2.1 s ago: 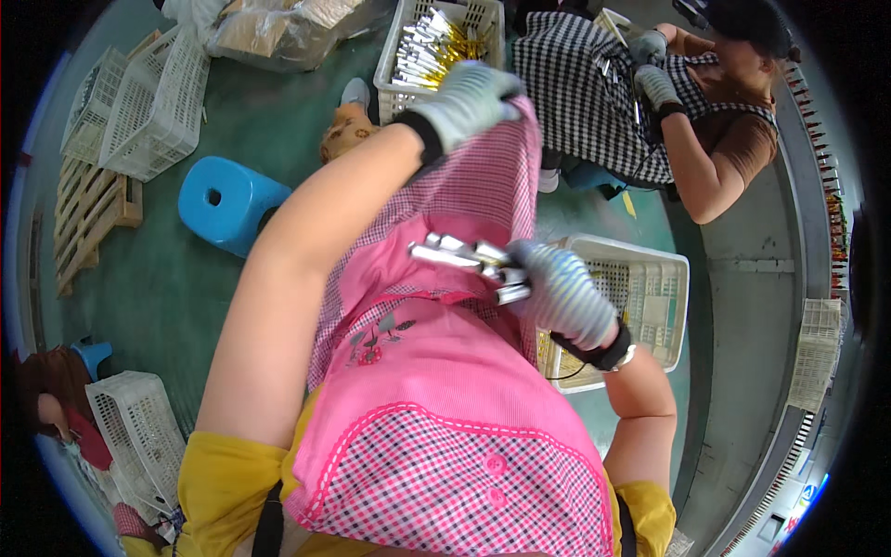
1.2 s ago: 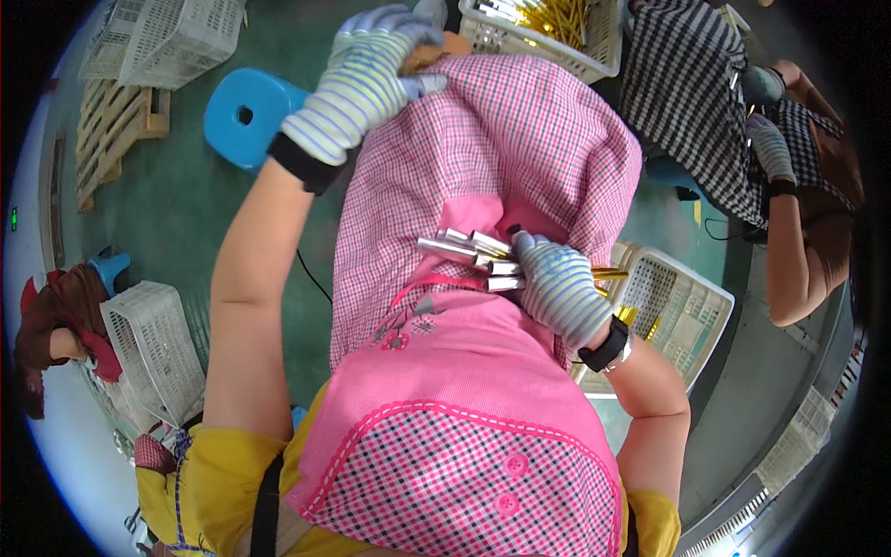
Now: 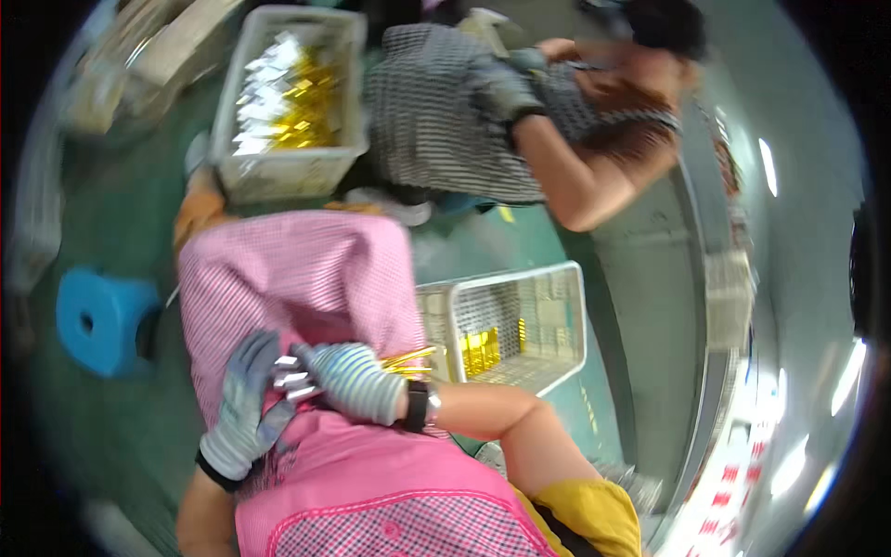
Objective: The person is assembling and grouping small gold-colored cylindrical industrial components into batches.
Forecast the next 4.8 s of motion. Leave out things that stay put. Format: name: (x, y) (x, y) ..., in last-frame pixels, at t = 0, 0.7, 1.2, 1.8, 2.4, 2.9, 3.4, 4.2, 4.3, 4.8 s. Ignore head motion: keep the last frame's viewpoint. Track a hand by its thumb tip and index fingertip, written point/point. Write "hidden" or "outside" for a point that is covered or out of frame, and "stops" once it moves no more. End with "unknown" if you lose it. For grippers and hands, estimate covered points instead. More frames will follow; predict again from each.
bundle of gold and silver rods: (334, 373) (349, 364) (354, 370) (353, 388) (353, 388) (353, 388) (375, 403) (338, 396) stops
handful of silver tubes: hidden hidden hidden hidden hidden hidden hidden (337, 461) (341, 474) (309, 419)
left hand: (299, 396)/(282, 336) (312, 381)/(308, 336) (317, 385)/(315, 347) (306, 364)/(312, 331) (325, 427)/(312, 397) (319, 390)/(315, 365) (333, 378)/(331, 357) (365, 492)/(342, 482) (365, 504)/(341, 492) (293, 428)/(294, 407)
right hand: (319, 375)/(305, 355) (376, 387)/(368, 358) (396, 365)/(384, 346) (341, 363)/(345, 373) (370, 413)/(374, 399) (364, 339)/(350, 319) (367, 376)/(359, 357) (396, 444)/(401, 427) (405, 452)/(406, 435) (366, 336)/(357, 320)

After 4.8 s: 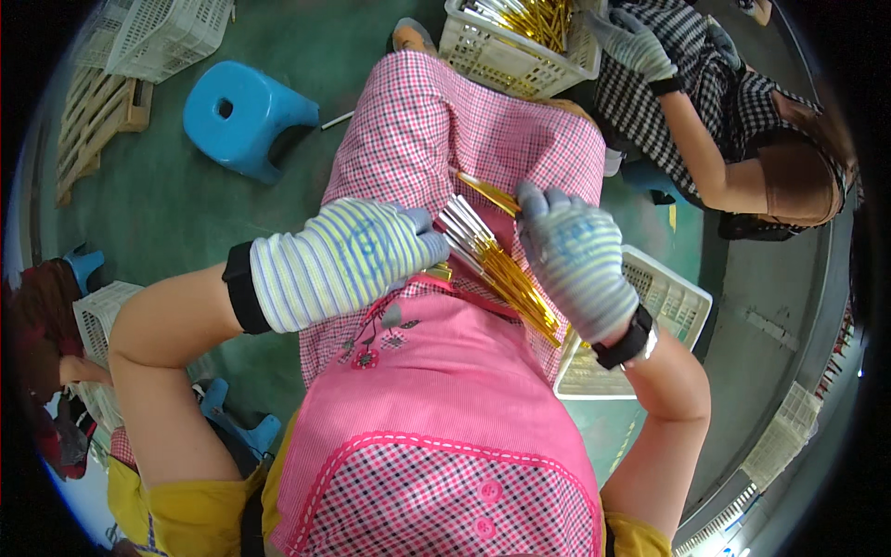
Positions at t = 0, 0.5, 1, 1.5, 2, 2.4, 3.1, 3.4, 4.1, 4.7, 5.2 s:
bundle of gold and silver rods: (498, 267) (480, 231) (496, 223) (496, 223) (496, 223) (496, 223) (496, 223) (496, 223) (503, 241) (507, 248) (491, 228)
handful of silver tubes: (434, 272) (454, 286) (477, 287) (463, 135) (441, 246) (321, 159) hidden hidden hidden hidden hidden
left hand: (413, 272)/(426, 252) (436, 272)/(453, 259) (476, 261)/(507, 243) (441, 143)/(464, 110) (419, 239)/(441, 200) (348, 192)/(345, 169) outside (421, 122)/(443, 79) (442, 264)/(459, 241) (461, 253)/(484, 236) (489, 276)/(517, 248)
right hand: (533, 223)/(533, 202) (497, 274)/(502, 265) (507, 270)/(484, 277) (493, 156)/(513, 151) (487, 251)/(474, 255) (566, 248)/(580, 246) (526, 253)/(532, 232) (502, 244)/(504, 224) (532, 235)/(532, 208) (522, 299)/(534, 285) (557, 332)/(561, 330)

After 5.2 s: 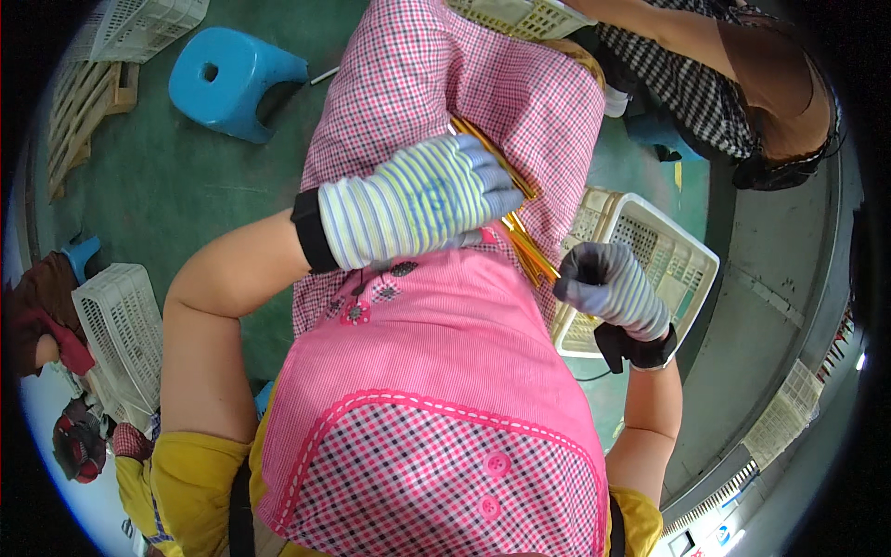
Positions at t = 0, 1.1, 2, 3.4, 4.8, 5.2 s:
handful of silver tubes: hidden (466, 236) (462, 209) (434, 256) (467, 201) (481, 199)
left hand: (482, 222)/(512, 190) (433, 225)/(436, 204) (437, 190)/(454, 176) (449, 270)/(437, 265) (453, 201)/(466, 173) (465, 184)/(478, 170)
right hand: (560, 284)/(564, 283) (530, 259)/(542, 261) (524, 246)/(543, 235) (505, 256)/(520, 251) (526, 259)/(543, 243) (572, 245)/(579, 229)

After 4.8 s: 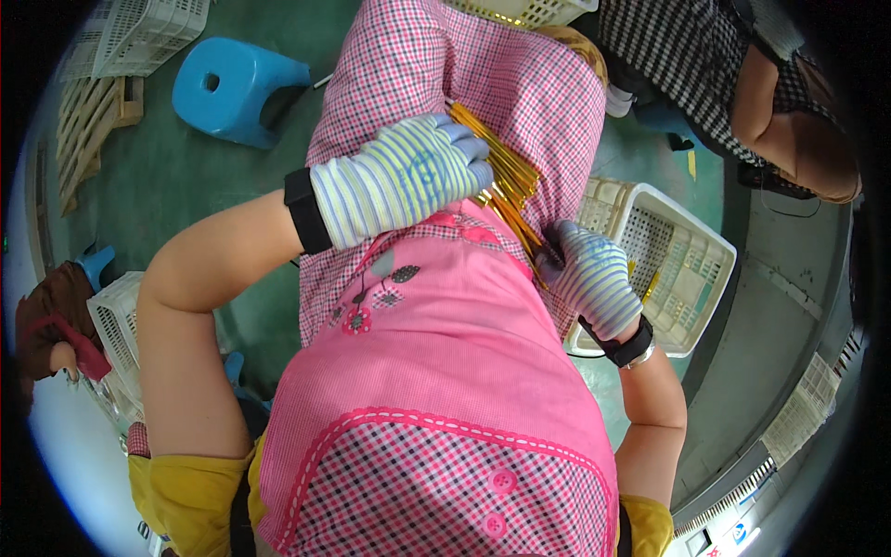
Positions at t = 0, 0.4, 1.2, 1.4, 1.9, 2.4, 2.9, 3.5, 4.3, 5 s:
handful of silver tubes: (480, 198) (494, 195) (480, 207) (468, 197) (288, 144) outside hidden hidden hidden hidden
left hand: (466, 198)/(478, 169) (477, 180)/(490, 166) (472, 183)/(485, 163) (449, 175)/(470, 153) (322, 176)/(314, 177) outside outside (446, 188)/(457, 173) (461, 194)/(485, 161) (449, 227)/(480, 204)
right hand: (542, 254)/(559, 237) (588, 240)/(595, 223) (508, 206)/(478, 222) (510, 209)/(483, 245) (612, 182)/(627, 171) (546, 206)/(554, 179) (558, 223)/(560, 194) (534, 217)/(548, 193) (575, 282)/(574, 286) (499, 264)/(485, 267)

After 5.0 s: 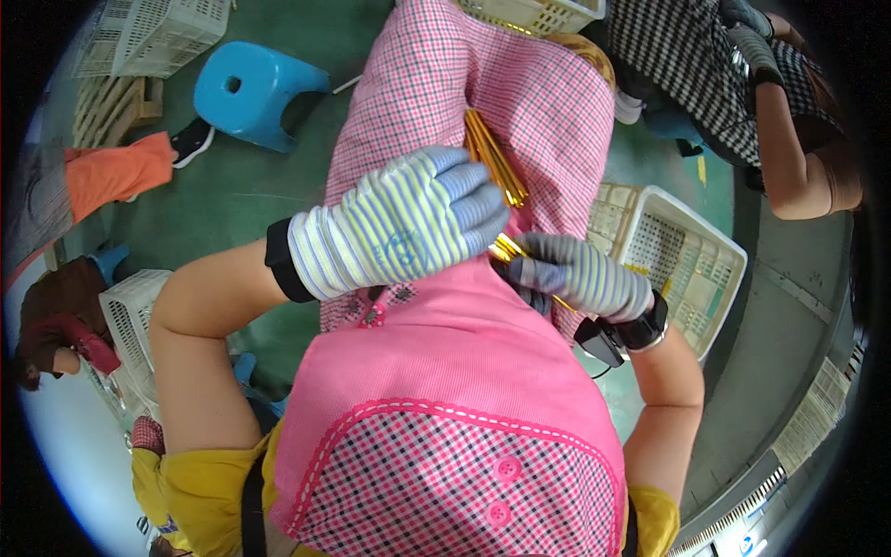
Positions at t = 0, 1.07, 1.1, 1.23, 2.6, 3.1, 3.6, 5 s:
handful of silver tubes: (498, 248) (449, 230) (440, 238) (438, 268) (469, 224) (447, 221) (491, 210) (389, 171)
left hand: (464, 228)/(493, 205) (425, 247)/(407, 223) (422, 257)/(399, 235) (425, 270)/(399, 276) (437, 232)/(438, 195) (429, 239)/(432, 202) (460, 197)/(479, 171) (405, 197)/(395, 205)
right hand: (513, 264)/(499, 269) (497, 262)/(527, 249) (498, 266)/(531, 250) (518, 289)/(551, 266) (490, 259)/(486, 238) (562, 196)/(566, 172) (519, 236)/(514, 209) (570, 213)/(591, 209)

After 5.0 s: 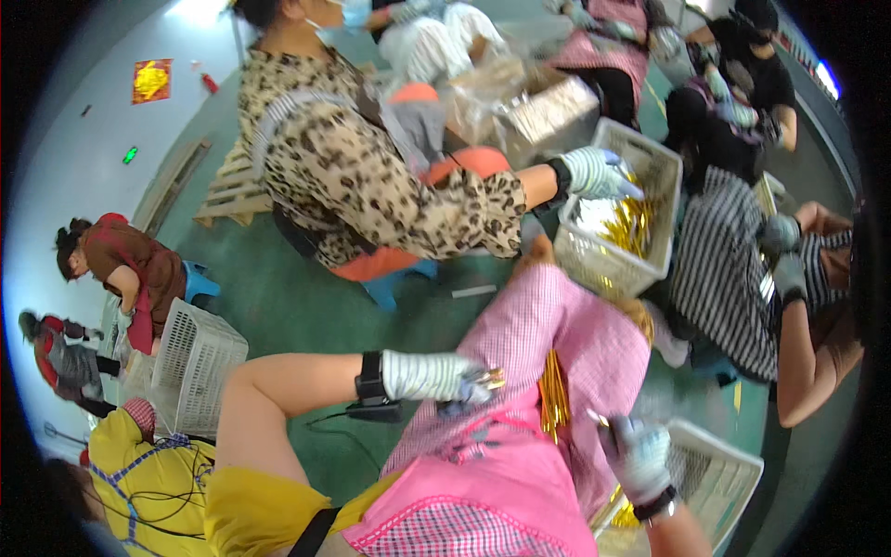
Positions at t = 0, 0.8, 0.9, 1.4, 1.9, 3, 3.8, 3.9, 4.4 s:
bundle of gold and silver rods: (554, 394) (554, 394) (554, 394) (554, 394) (554, 394) (575, 378) (653, 469) (618, 477) (597, 477)
handful of silver tubes: (484, 379) (603, 231) hidden hidden hidden hidden hidden hidden hidden
left hand: (490, 398)/(479, 401) (613, 246)/(608, 264) (592, 141)/(589, 132) (569, 247)/(569, 226) (542, 309)/(555, 264) (514, 309)/(520, 265) (478, 283)/(482, 251) (470, 278)/(475, 247) (472, 273)/(478, 244)
right hand: (596, 433)/(612, 431) (595, 414)/(600, 395) (592, 410)/(597, 391) (591, 406)/(596, 387) (585, 385)/(594, 365) (551, 381)/(565, 359) (640, 465)/(646, 466) (608, 474)/(614, 474) (578, 481)/(579, 480)

